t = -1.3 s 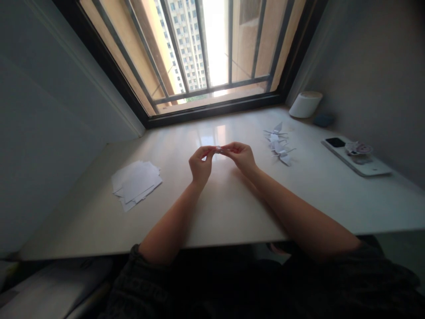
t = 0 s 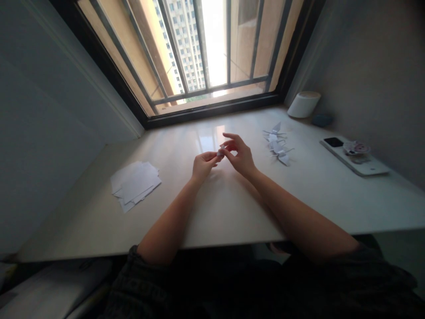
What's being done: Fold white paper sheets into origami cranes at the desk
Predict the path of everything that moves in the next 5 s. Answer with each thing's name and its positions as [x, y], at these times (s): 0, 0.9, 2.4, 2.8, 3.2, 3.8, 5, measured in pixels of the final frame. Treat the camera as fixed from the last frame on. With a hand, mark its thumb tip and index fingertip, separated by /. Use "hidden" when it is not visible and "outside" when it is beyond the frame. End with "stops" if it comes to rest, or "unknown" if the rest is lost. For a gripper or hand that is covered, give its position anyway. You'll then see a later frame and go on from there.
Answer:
white origami crane: [220, 153] [218, 149] [212, 146] [213, 147] stops
left hand: [223, 155]/[222, 155] [221, 153]/[222, 155] [216, 149]/[217, 152] [218, 150]/[217, 149] stops
right hand: [221, 149]/[223, 136] [225, 143]/[225, 147] stops

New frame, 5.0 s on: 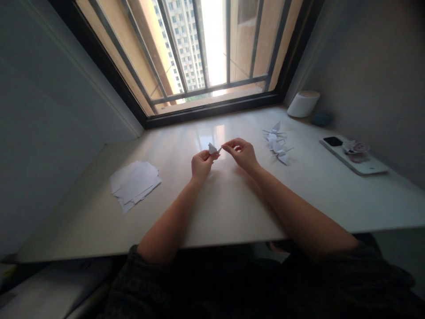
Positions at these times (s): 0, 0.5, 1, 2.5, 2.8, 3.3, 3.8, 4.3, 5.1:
white origami crane: [212, 150] [214, 150] [213, 149] [221, 149] [217, 153] [218, 155] [217, 155] [219, 152] [219, 151]
left hand: [219, 152]/[217, 153] [218, 153]/[218, 154] [218, 151]/[217, 154] [216, 150]/[215, 144] [215, 149]/[215, 149] [218, 150]/[217, 152] [211, 148]/[212, 152] [211, 147]/[213, 148] [211, 149]/[211, 148]
right hand: [223, 146]/[224, 148] [224, 148]/[225, 150] [226, 143]/[226, 144] [220, 148]/[221, 153] [216, 154]/[219, 157] [215, 160]/[217, 161] [215, 160]/[216, 161] [215, 155]/[218, 159] [217, 154]/[218, 156]

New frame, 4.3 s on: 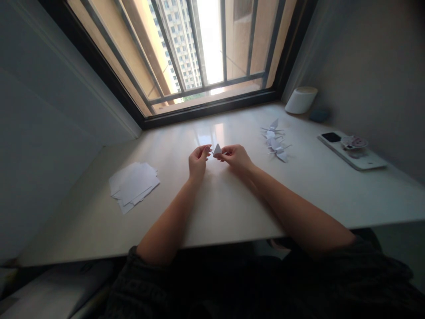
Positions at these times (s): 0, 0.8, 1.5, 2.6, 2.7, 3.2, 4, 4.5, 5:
right hand: [213, 155]/[217, 159] [215, 153]/[216, 155] [214, 154]/[214, 155] [215, 151]/[216, 154] [215, 151]/[216, 153] [218, 151]/[218, 155] [221, 142]/[218, 147] [219, 147]/[216, 147] [220, 147]/[219, 147]

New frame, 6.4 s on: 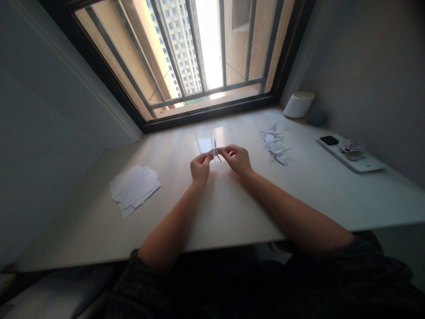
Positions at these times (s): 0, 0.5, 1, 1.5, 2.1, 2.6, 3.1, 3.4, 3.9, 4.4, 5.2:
left hand: [212, 152]/[214, 154] [211, 150]/[213, 153] [209, 149]/[212, 152] [208, 149]/[212, 152] [207, 148]/[213, 148] [215, 151]/[217, 151] [213, 150]/[216, 152] [214, 150]/[217, 150] [215, 151]/[217, 153] [215, 152]/[218, 151] [207, 148]/[207, 145]
right hand: [219, 150]/[221, 155] [223, 146]/[221, 150] [223, 145]/[220, 149] [223, 144]/[221, 150] [228, 140]/[227, 148] [224, 143]/[221, 149] [221, 152]/[217, 147] [221, 150]/[218, 151] [223, 153]/[215, 151] [225, 151]/[222, 154] [220, 148]/[219, 157]

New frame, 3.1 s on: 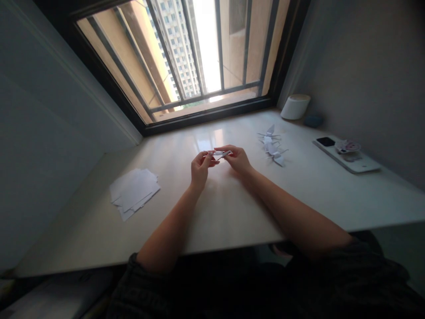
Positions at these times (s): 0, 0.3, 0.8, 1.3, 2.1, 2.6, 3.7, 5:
white origami crane: [219, 154] [219, 153] [218, 156] [220, 156] [209, 152] stops
left hand: [212, 152]/[214, 154] [213, 152]/[216, 153] [214, 154]/[216, 155] [214, 154]/[216, 153] [206, 151]/[205, 148] stops
right hand: [220, 154]/[215, 150] [220, 152]/[216, 153] [222, 155]/[214, 153] [224, 153]/[221, 157] [219, 151]/[218, 159] [211, 159]/[214, 164] [211, 161]/[214, 165] [219, 150]/[220, 144]

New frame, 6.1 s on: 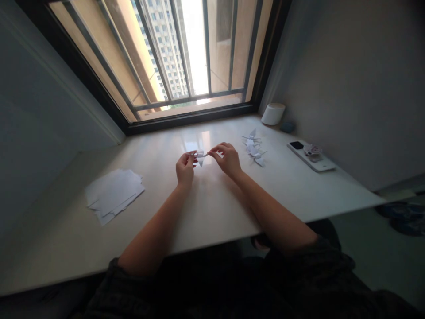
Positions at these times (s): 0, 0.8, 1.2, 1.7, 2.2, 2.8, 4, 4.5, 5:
white origami crane: [201, 157] [259, 161] [257, 156] stops
white square paper sheet: [118, 191] [118, 191] [118, 191] [118, 191] [118, 191] [118, 191] [115, 190] [116, 188] [155, 160]
left hand: [193, 153]/[196, 152] [190, 151]/[201, 154] [192, 152]/[202, 155] [193, 152]/[202, 155] [193, 152]/[202, 155] [196, 157]/[198, 154] [135, 193]/[131, 189] [132, 196]/[129, 188] [147, 158]/[141, 151]
right hand: [208, 153]/[210, 154] [270, 158]/[270, 157] [266, 154]/[268, 153] [265, 153]/[266, 149] unknown

